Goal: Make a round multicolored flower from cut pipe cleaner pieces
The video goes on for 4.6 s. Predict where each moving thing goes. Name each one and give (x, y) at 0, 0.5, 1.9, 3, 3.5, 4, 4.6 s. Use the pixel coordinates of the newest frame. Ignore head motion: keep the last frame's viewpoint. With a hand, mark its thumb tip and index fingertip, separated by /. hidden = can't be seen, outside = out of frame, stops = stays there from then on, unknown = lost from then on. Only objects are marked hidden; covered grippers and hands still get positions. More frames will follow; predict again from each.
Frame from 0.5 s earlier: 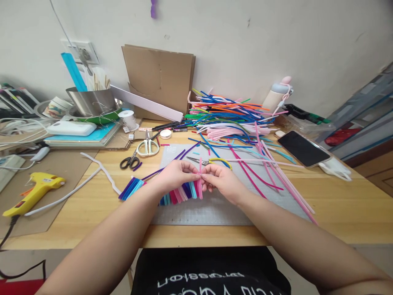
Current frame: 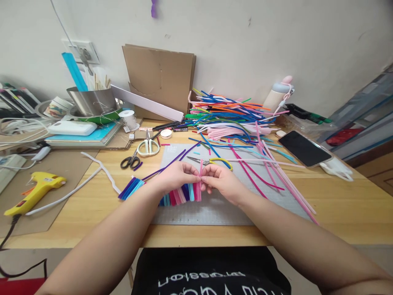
multicolored pipe cleaner fringe strip: (165, 196) (165, 197) (166, 195) (163, 187) (165, 190) (164, 193) (165, 194)
right hand: (199, 177)/(202, 177) (199, 180)/(202, 179) (202, 180)/(204, 180) (201, 176)/(203, 180) (203, 174)/(202, 175) (203, 176)/(202, 174) (214, 163)/(214, 163)

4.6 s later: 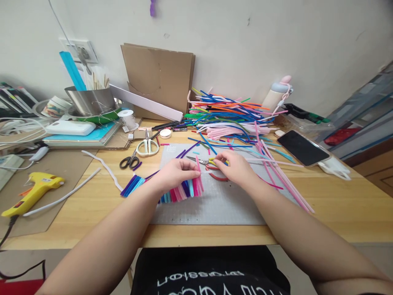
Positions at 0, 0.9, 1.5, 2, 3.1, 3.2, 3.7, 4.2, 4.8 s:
scissors with yellow and red handles: (211, 165) (217, 154) (216, 163) (219, 175) (217, 177) (218, 177) (218, 177) (217, 176) (211, 165)
left hand: (202, 175)/(199, 177) (200, 170)/(197, 170) (200, 168)/(196, 168) (197, 173)/(195, 170) (198, 177)/(198, 176) (197, 176)/(199, 176) (198, 176)/(198, 175) (198, 173)/(197, 173) (203, 173)/(199, 170)
right hand: (214, 162)/(214, 162) (218, 157)/(216, 159) (219, 174)/(214, 169) (228, 196)/(223, 180) (217, 204)/(221, 180) (217, 204)/(221, 180) (214, 201)/(221, 180) (208, 188)/(220, 180) (209, 166)/(207, 166)

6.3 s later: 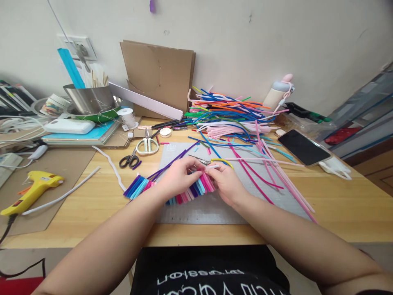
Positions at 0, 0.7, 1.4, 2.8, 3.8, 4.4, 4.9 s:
multicolored pipe cleaner fringe strip: (171, 193) (168, 195) (168, 195) (166, 192) (166, 191) (165, 189) (160, 186)
left hand: (203, 173)/(204, 171) (202, 174)/(199, 175) (201, 177)/(199, 178) (199, 169)/(198, 169) (200, 165)/(198, 165) (198, 163)/(195, 165) (195, 161)/(192, 165)
right hand: (204, 169)/(209, 172) (201, 172)/(204, 176) (199, 176)/(204, 179) (200, 176)/(203, 186) (202, 173)/(206, 179) (208, 166)/(210, 174) (270, 148)/(266, 146)

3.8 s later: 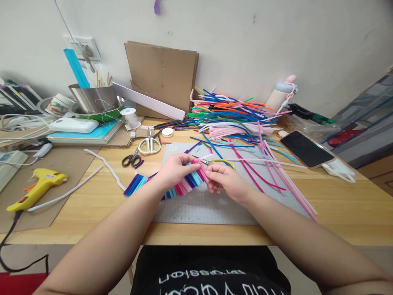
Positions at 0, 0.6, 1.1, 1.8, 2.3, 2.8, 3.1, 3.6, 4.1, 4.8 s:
long pale pink pipe cleaner: (265, 161) (265, 161) (265, 161) (267, 163) (265, 164) (245, 179) (245, 180) (247, 181) (246, 182) (245, 173)
left hand: (202, 165)/(200, 165) (200, 163)/(197, 165) (197, 161)/(194, 165) (199, 166)/(197, 169) (201, 166)/(200, 168) (204, 164)/(201, 164) (205, 165)/(202, 167) (206, 167)/(204, 168) (207, 168)/(202, 169) (206, 172)/(201, 173)
right hand: (204, 173)/(209, 179) (210, 166)/(212, 174) (272, 149)/(268, 147) (242, 161)/(241, 160) (225, 156)/(223, 157) (208, 171)/(209, 175) (206, 173)/(207, 178) (205, 170)/(210, 176) (203, 172)/(206, 173) (206, 173)/(205, 172)

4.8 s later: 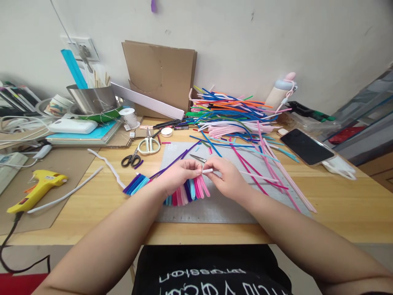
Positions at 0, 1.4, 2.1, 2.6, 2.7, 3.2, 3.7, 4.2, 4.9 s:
multicolored pipe cleaner fringe strip: (170, 194) (167, 185) (166, 186) (169, 191) (169, 191) (170, 191) (168, 190) (166, 192) (165, 195)
long pale pink pipe cleaner: (241, 173) (195, 123) (206, 138) (192, 138) (197, 144) (191, 137) (184, 136) (248, 227) (209, 233)
right hand: (205, 172)/(204, 171) (208, 174)/(205, 177) (204, 172)/(200, 175) (201, 170)/(201, 172) (201, 170)/(203, 172) (201, 171)/(205, 172) (203, 172)/(207, 174) (198, 174)/(203, 174) (200, 178)/(206, 179)

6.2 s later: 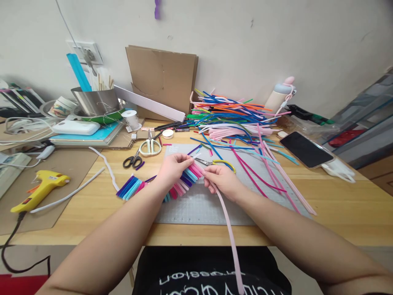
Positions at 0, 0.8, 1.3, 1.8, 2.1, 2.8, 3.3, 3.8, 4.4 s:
long pale pink pipe cleaner: (229, 225) (229, 204) (228, 205) (229, 205) (229, 198) (227, 198) (227, 199) (203, 176) (203, 178)
left hand: (196, 159)/(192, 163) (194, 158)/(191, 162) (194, 158)/(190, 162) (195, 159)/(190, 162) (198, 164)/(195, 166) (197, 165)/(194, 165) (198, 165)/(195, 166) (197, 164)/(194, 166) (201, 170)/(198, 172)
right hand: (200, 172)/(202, 176) (202, 171)/(205, 172) (202, 172)/(205, 171) (200, 175)/(204, 175) (201, 181)/(202, 183) (200, 187)/(204, 184) (201, 187)/(204, 186) (212, 188)/(212, 178) (202, 177)/(204, 186)

